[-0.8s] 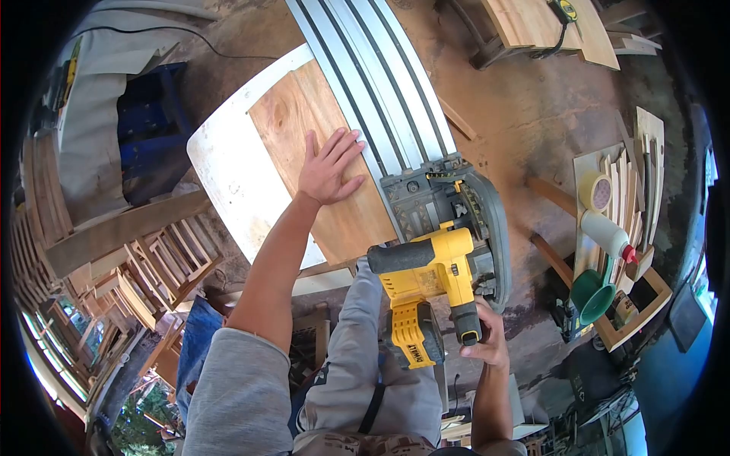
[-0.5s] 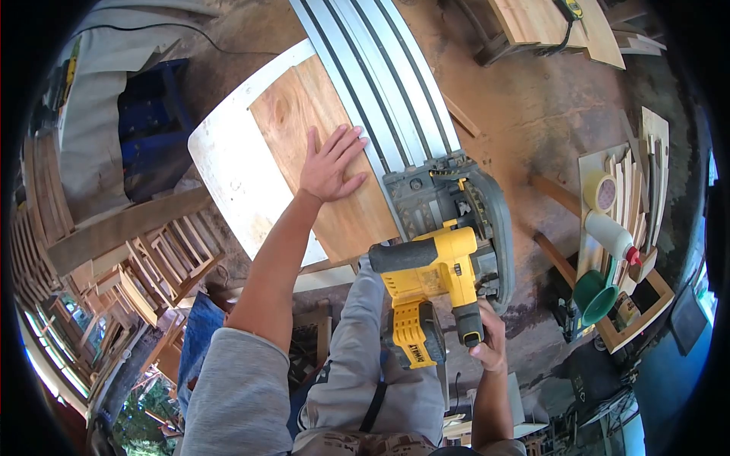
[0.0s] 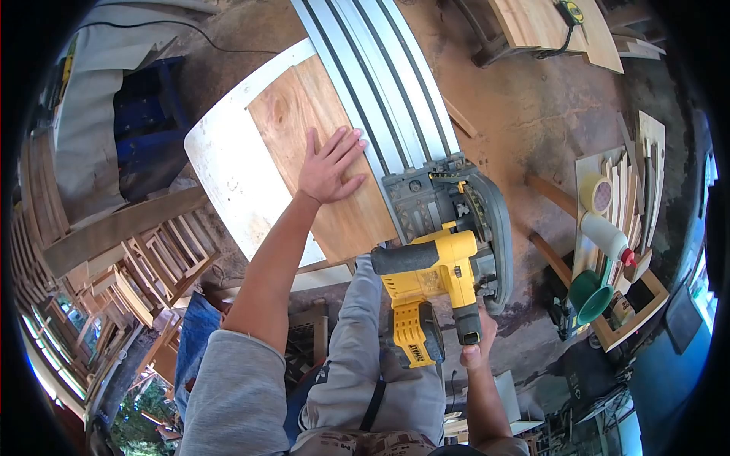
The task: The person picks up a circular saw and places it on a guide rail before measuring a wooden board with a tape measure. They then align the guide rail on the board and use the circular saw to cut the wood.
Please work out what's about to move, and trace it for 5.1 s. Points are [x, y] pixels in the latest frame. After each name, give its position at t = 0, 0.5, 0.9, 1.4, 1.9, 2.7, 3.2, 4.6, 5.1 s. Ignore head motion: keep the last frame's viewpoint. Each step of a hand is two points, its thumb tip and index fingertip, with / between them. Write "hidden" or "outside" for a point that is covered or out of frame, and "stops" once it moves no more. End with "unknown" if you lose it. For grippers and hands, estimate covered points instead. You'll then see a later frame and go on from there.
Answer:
yellow and grey DeWalt circular saw: [444, 261] [441, 252] [440, 243] [438, 232] [436, 228] [424, 191] [414, 166] [371, 62] [350, 8]
left hand: [362, 175]/[363, 142] [362, 176]/[363, 143] [362, 175]/[363, 142] [362, 175]/[363, 142] [362, 176]/[363, 142] [355, 176]/[362, 145] [353, 177]/[356, 149] [354, 194]/[365, 164] [354, 191]/[359, 148]
right hand: [469, 345]/[461, 311] [468, 333]/[460, 303] [466, 316]/[457, 294] [459, 300]/[453, 276] [457, 295]/[451, 271] [448, 242]/[440, 231] [438, 205]/[432, 197] [379, 52]/[387, 75] outside/[354, 14]

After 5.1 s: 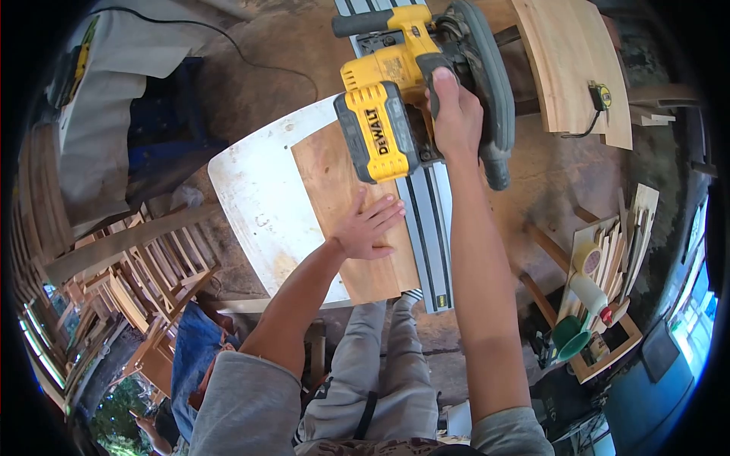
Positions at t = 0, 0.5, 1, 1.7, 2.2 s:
yellow and grey DeWalt circular saw: [420, 78] [419, 77] [300, 167] [230, 250] [251, 252]
left hand: [390, 250]/[401, 214] [389, 251]/[401, 213] [415, 257]/[397, 211] [408, 277]/[397, 241] [412, 269]/[405, 238]
right hand: [440, 70]/[432, 97] [432, 103]/[442, 86] [290, 237]/[291, 205] [223, 294]/[230, 276] [479, 259]/[496, 249]

